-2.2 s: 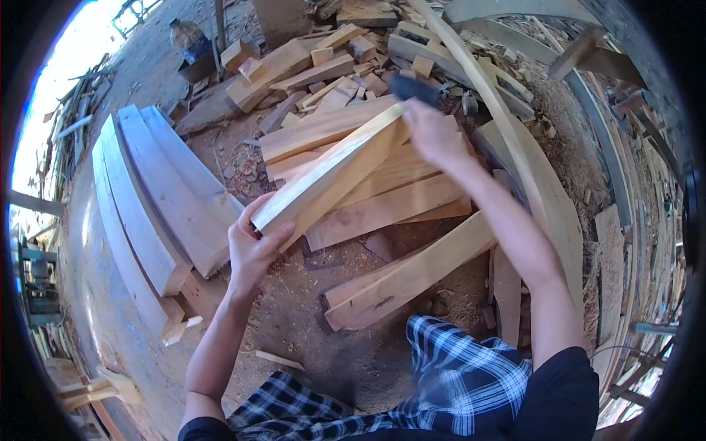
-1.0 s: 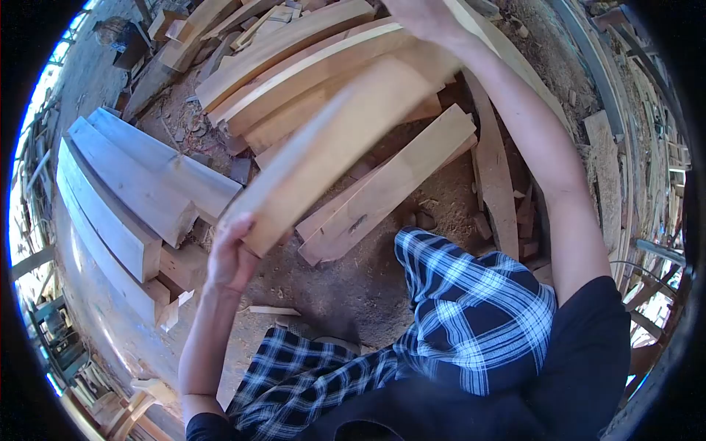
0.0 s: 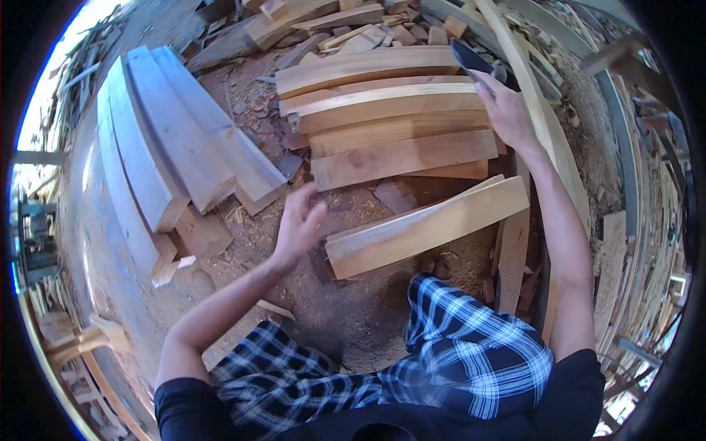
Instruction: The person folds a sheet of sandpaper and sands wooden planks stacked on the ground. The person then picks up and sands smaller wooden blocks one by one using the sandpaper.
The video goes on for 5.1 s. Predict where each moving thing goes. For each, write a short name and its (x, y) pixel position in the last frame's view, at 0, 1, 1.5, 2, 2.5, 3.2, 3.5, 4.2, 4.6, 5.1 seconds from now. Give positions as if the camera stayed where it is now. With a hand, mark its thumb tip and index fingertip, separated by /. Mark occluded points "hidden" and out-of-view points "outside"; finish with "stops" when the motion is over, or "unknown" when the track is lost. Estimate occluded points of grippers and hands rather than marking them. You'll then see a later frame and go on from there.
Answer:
dark sandpaper sheet: (470, 58) (504, 11) (298, 107) (452, 34) (436, 43) (439, 41) (302, 133) (372, 41) (384, 51) (418, 32)
knotted wooden plank: (404, 158) (372, 73) (368, 72) (357, 93) (358, 91) (357, 116) (361, 95) (346, 104) (325, 116) (331, 97)
left hand: (323, 208)/(318, 189) (276, 82)/(286, 75) (255, 95)/(277, 96) (301, 134)/(290, 100) (307, 141)/(295, 97) (283, 148)/(306, 150) (282, 154)/(308, 151) (288, 151)/(297, 142) (257, 141)/(295, 144) (266, 140)/(280, 131)
right hand: (477, 84)/(472, 70) (509, 52)/(504, 33) (346, 130)/(325, 99) (444, 49)/(443, 45) (434, 61)/(430, 57) (438, 65)/(435, 53) (335, 155)/(315, 129) (389, 69)/(382, 66) (380, 78)/(376, 71) (412, 48)/(409, 42)

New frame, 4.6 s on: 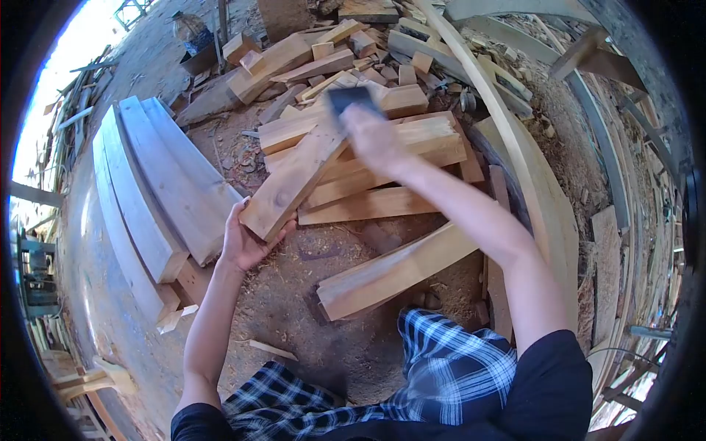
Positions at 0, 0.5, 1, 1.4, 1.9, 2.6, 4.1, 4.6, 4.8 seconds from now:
dark sandpaper sheet: (352, 104) (383, 79) (439, 68) (419, 86) (421, 85) (458, 99) (422, 115) (427, 108) (391, 103)
knotted wooden plank: (306, 171) (309, 152) (353, 228) (362, 247) (364, 254) stops
golden curved wooden plank: hidden hidden (349, 136) (349, 136) (349, 136) (349, 136) (352, 166) (345, 169) (349, 163)
tan wooden plank: (364, 180) (364, 180) (364, 180) (364, 180) (370, 176) (392, 166) (373, 222) stops
left hand: (246, 198)/(281, 199) (254, 198)/(266, 188) (275, 262)/(279, 226) (292, 274)/(297, 253) (375, 209)/(385, 194) (379, 210)/(393, 184) (298, 178)/(289, 148) (271, 190)/(278, 193) (254, 171)/(283, 169)
right hand: (351, 130)/(347, 123) (379, 95)/(376, 89) (437, 73)/(432, 56) (426, 105)/(420, 90) (427, 110)/(421, 94) (463, 123)/(457, 107) (419, 139)/(416, 124) (422, 131)/(420, 116) (387, 130)/(387, 123)

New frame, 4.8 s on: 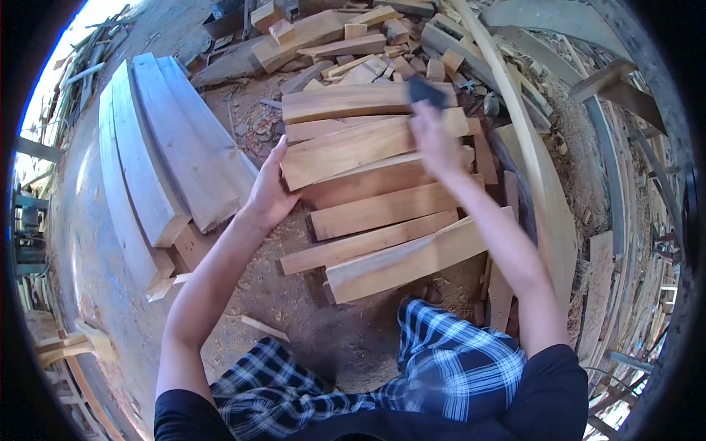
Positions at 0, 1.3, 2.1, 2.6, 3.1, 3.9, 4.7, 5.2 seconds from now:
dark sandpaper sheet: (425, 94) (364, 126) (411, 103) (434, 93) (463, 79) (484, 103) (475, 112) (486, 118)
golden curved wooden plank: (373, 146) (400, 145) (377, 154) (378, 160) (380, 160) (395, 162) (391, 230) (391, 230)
left hand: (278, 138)/(306, 141) (341, 178)/(335, 146) (311, 188)/(331, 194) (316, 189)/(335, 193) (320, 189)/(350, 202) (344, 233)/(348, 211) (327, 199)/(323, 169) (322, 200)/(304, 170)
right hand: (417, 119)/(416, 112) (389, 159)/(382, 133) (415, 142)/(411, 125) (429, 122)/(426, 111) (456, 98)/(454, 91) (481, 111)/(479, 106) (474, 128)/(471, 120) (484, 132)/(482, 125)

